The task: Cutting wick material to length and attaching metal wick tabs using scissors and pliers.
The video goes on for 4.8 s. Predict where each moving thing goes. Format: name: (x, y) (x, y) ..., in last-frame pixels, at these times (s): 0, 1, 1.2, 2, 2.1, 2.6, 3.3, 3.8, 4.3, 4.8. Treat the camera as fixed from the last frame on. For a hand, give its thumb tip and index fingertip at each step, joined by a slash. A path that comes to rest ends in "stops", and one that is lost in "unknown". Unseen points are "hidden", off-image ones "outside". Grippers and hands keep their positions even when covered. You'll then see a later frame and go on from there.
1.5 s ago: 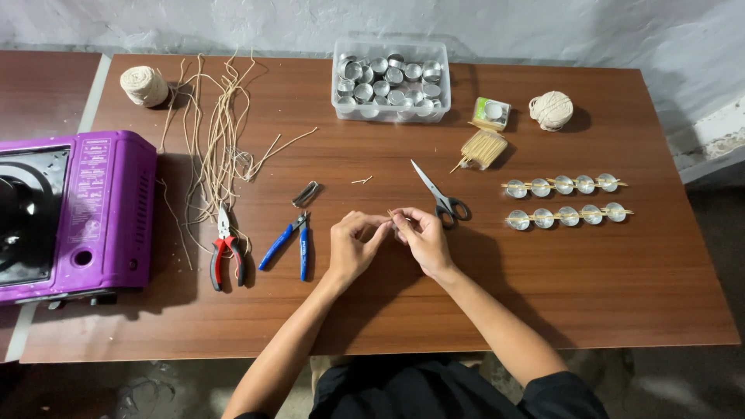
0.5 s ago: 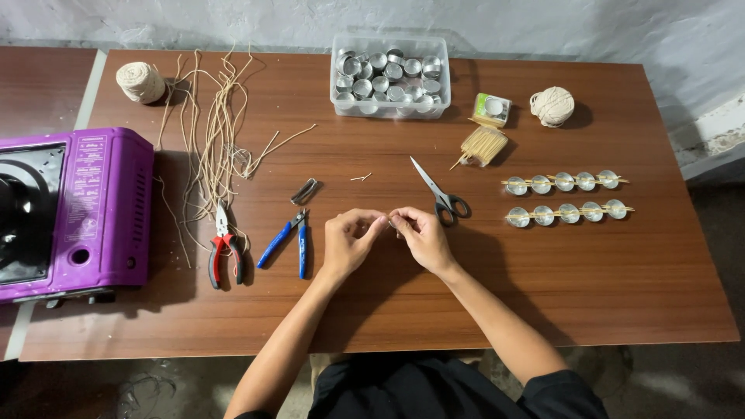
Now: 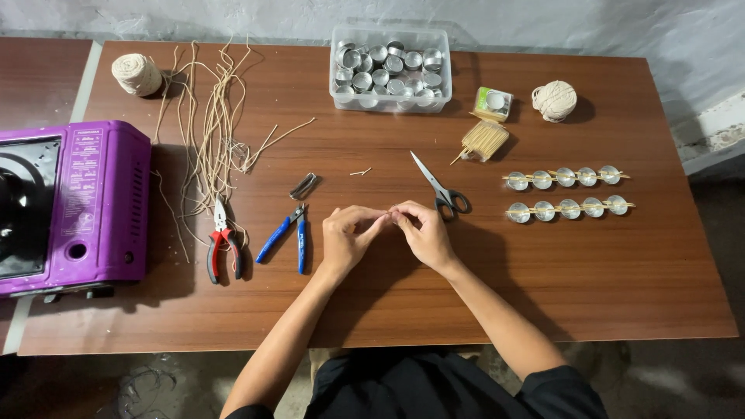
small wooden sticks with wick: (389, 212) (385, 221) (385, 233) (387, 212) (388, 211) (385, 215) (385, 225) (392, 207) (390, 210) (383, 219)
left hand: (389, 219)/(387, 213) (379, 223)/(380, 217) (381, 226)/(379, 223) (391, 218)/(388, 216) (391, 219)/(388, 217) (383, 222)/(382, 215) (384, 224)/(385, 221) (390, 220)/(387, 217) (387, 218)/(387, 214) (374, 221)/(374, 221)
right hand: (393, 210)/(386, 215) (395, 219)/(394, 223) (389, 229)/(390, 234) (391, 213)/(392, 214) (393, 210)/(393, 212) (391, 211)/(390, 211) (385, 224)/(386, 228) (394, 207)/(394, 207) (392, 206)/(390, 208) (389, 220)/(388, 219)

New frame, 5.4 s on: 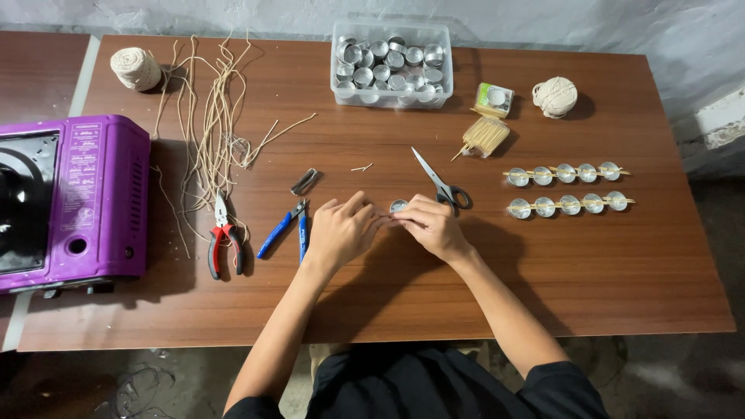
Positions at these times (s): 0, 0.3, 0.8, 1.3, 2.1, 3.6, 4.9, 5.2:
small wooden sticks with wick: (388, 218) (386, 220) (386, 243) (391, 219) (390, 210) (387, 204) (386, 209) (387, 214)
left hand: (384, 219)/(373, 218) (380, 223)/(371, 226) (390, 243)/(392, 245) (388, 217)/(389, 214) (389, 214)/(387, 209) (390, 207)/(390, 201) (388, 218)/(389, 209) (386, 217)/(386, 211)
right hand: (394, 217)/(389, 219) (391, 222)/(387, 221) (391, 241)/(393, 230) (399, 215)/(404, 203) (391, 212)/(395, 208) (392, 206)/(390, 205) (394, 216)/(386, 215) (396, 216)/(389, 218)

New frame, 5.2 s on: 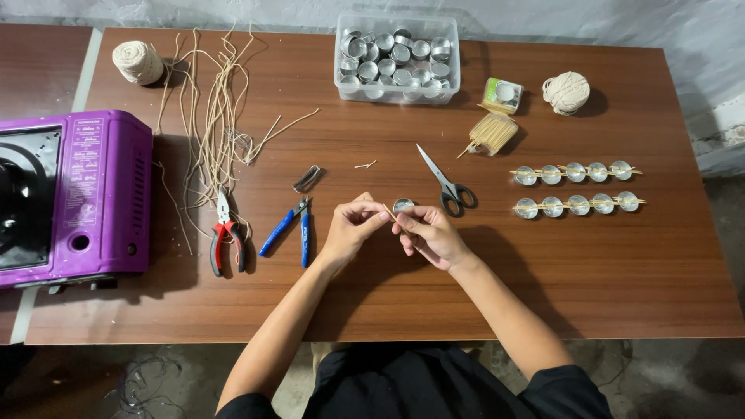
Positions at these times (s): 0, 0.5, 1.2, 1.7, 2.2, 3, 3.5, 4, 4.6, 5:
blue-handled cutters: (293, 226) (293, 226) (304, 219) (304, 222) (300, 222) (353, 220) (412, 233) (427, 212) (424, 208) (420, 204)
small wooden sticks with wick: (391, 213) (391, 219) (381, 218) (381, 214) (348, 233) (306, 187) (360, 173) (401, 168) stops
left hand: (389, 216)/(390, 210) (389, 216)/(388, 214) (326, 224)/(302, 195) (318, 238)/(281, 200) (343, 227)/(343, 226) (311, 198)/(309, 185) (367, 185)/(360, 173) (412, 180)/(405, 166) (408, 182)/(399, 168) (402, 180)/(396, 166)
right hand: (400, 215)/(392, 217) (396, 217)/(391, 220) (386, 224)/(380, 220) (385, 220)/(382, 213) (354, 239)/(356, 227) (345, 261)/(345, 237) (419, 259)/(400, 217) (425, 235)/(417, 198) (421, 224)/(412, 205) (414, 216)/(407, 218)

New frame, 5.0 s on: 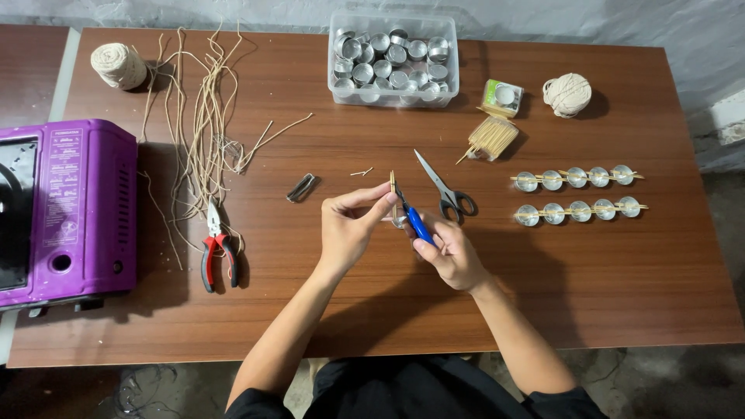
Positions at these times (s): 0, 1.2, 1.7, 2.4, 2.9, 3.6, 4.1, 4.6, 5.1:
blue-handled cutters: (417, 222) (431, 196) (432, 201) (410, 213) (409, 212) (407, 227) (406, 217) (409, 216) (412, 215)
small wooden sticks with wick: (392, 184) (404, 207) (397, 194) stops
left hand: (398, 197)/(391, 182) (405, 212)/(393, 195) (403, 205)/(390, 184) stops
right hand: (411, 237)/(403, 237) (406, 203)/(410, 189) (411, 204)/(411, 194) (406, 211)/(400, 220) (404, 211)/(395, 215) (402, 210)/(387, 222) (405, 209)/(398, 230) (405, 213)/(397, 218) (402, 213)/(401, 217)

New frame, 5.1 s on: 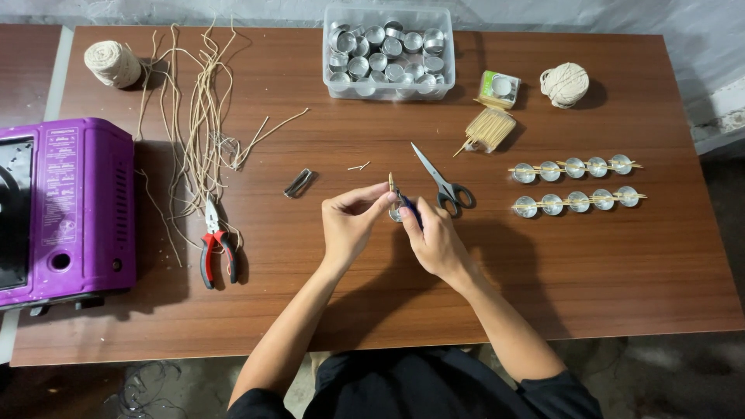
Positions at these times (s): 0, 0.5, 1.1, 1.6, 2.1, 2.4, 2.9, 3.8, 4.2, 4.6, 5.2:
blue-handled cutters: (409, 207) (423, 203) (426, 216) (339, 231) (289, 239) stops
red and black pliers: (215, 241) (215, 241) (215, 241) (215, 241) (215, 241) (215, 241) (220, 236) (440, 197) (451, 197) (444, 200) (454, 196)
small wooden sticks with wick: (391, 184) (375, 183) (353, 212) (344, 224) (346, 214) (338, 222) (339, 226) (350, 222) (383, 197) (397, 203) (378, 166)
left hand: (399, 196)/(389, 180) (382, 191)/(378, 180) (352, 223)/(349, 217) (333, 239)/(332, 229) (284, 243)/(279, 241) (247, 240)/(206, 237) (238, 254)/(207, 243) (340, 218)/(333, 218) (372, 208)/(368, 199) (392, 206)/(393, 176) (382, 174)/(387, 162)
right hand: (401, 206)/(399, 210) (427, 191)/(409, 203) (428, 205)/(418, 201) (354, 240)/(353, 220) (349, 236)/(340, 233) (350, 237)/(346, 236) (353, 236)/(352, 227) (431, 204)/(421, 190) (423, 205)/(424, 193) (408, 214)/(421, 208) (427, 201)/(427, 194)

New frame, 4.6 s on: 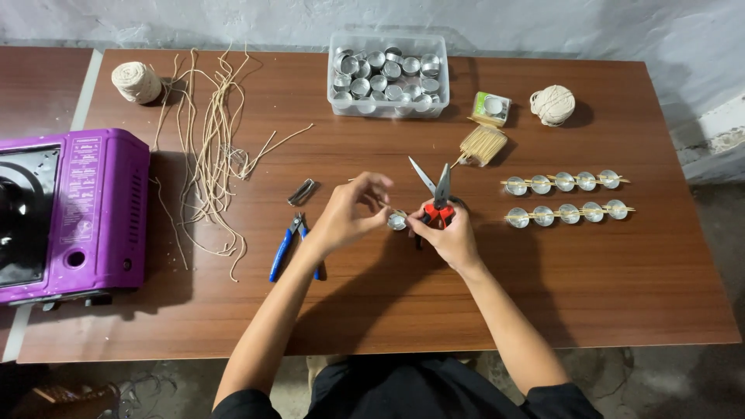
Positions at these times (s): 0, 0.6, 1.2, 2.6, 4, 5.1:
red and black pliers: (439, 209) (449, 206) (424, 214) (414, 216) (415, 219) (422, 210)
small wooden sticks with wick: (395, 211) (377, 176) (382, 186) (387, 187) (391, 186) (386, 181)
left hand: (390, 213)/(391, 185) (380, 183)/(385, 172) (387, 189)/(383, 181) (388, 194)/(385, 186) (390, 189)/(389, 185) (377, 186)/(382, 187)
right hand: (405, 223)/(417, 217) (423, 209)/(423, 204) (414, 217)/(426, 226) (414, 228)/(419, 214) (406, 226)/(413, 226) (426, 224)/(434, 224)

